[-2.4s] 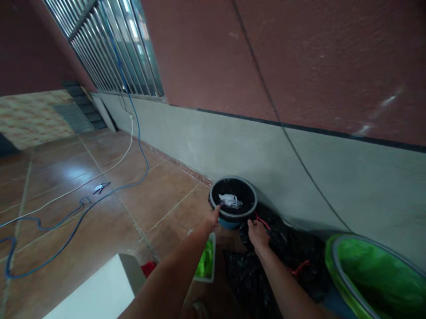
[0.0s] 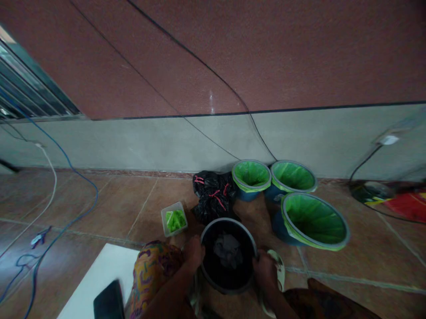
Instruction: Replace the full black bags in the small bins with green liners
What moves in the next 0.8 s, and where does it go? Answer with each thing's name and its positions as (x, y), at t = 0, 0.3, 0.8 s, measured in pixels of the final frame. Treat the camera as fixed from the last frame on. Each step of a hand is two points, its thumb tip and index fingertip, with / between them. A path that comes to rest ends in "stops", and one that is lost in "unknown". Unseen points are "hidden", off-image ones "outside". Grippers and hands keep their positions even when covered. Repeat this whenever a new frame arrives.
grey bin rim ring: (228, 255) (231, 250) (267, 211)
left hand: (199, 248)/(200, 244) (203, 241)/(204, 239) (242, 205)/(242, 201)
right hand: (258, 258)/(255, 254) (262, 254)/(260, 248) (294, 222)/(291, 225)

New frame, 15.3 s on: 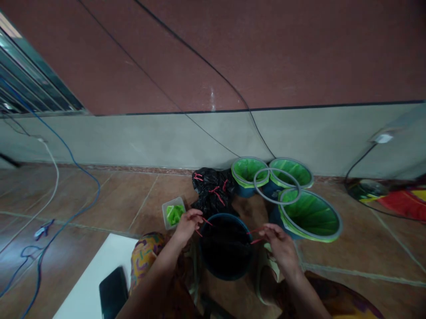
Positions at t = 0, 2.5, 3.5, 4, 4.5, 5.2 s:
left hand: (201, 219)/(202, 215) (237, 232)/(233, 239) (240, 234)/(242, 238) (236, 225)/(239, 235) (231, 231)/(234, 231) (229, 224)/(232, 228)

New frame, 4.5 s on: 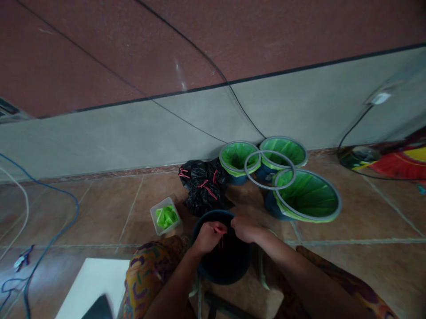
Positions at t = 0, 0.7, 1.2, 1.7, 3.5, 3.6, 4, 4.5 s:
left hand: (224, 233)/(228, 232) (220, 226)/(224, 229) (219, 226)/(222, 228) (210, 230)/(213, 232) (209, 215)/(211, 221) (211, 217)/(213, 221) (224, 229)/(226, 227) (222, 227)/(224, 233)
right hand: (234, 232)/(232, 234) (225, 230)/(218, 231) (230, 220)/(228, 222) unknown

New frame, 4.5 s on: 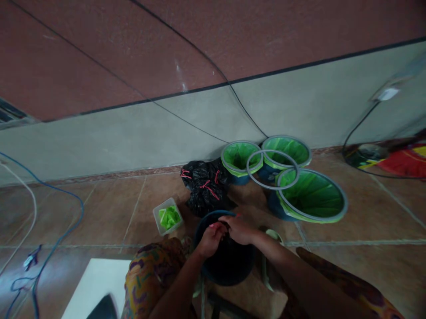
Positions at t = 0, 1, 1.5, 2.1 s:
left hand: (225, 228)/(226, 234) (226, 235)/(223, 233) (226, 234)/(223, 233) (224, 238)/(226, 237)
right hand: (228, 229)/(218, 224) (229, 231)/(229, 237) (229, 235)/(229, 240) (231, 237)/(227, 236)

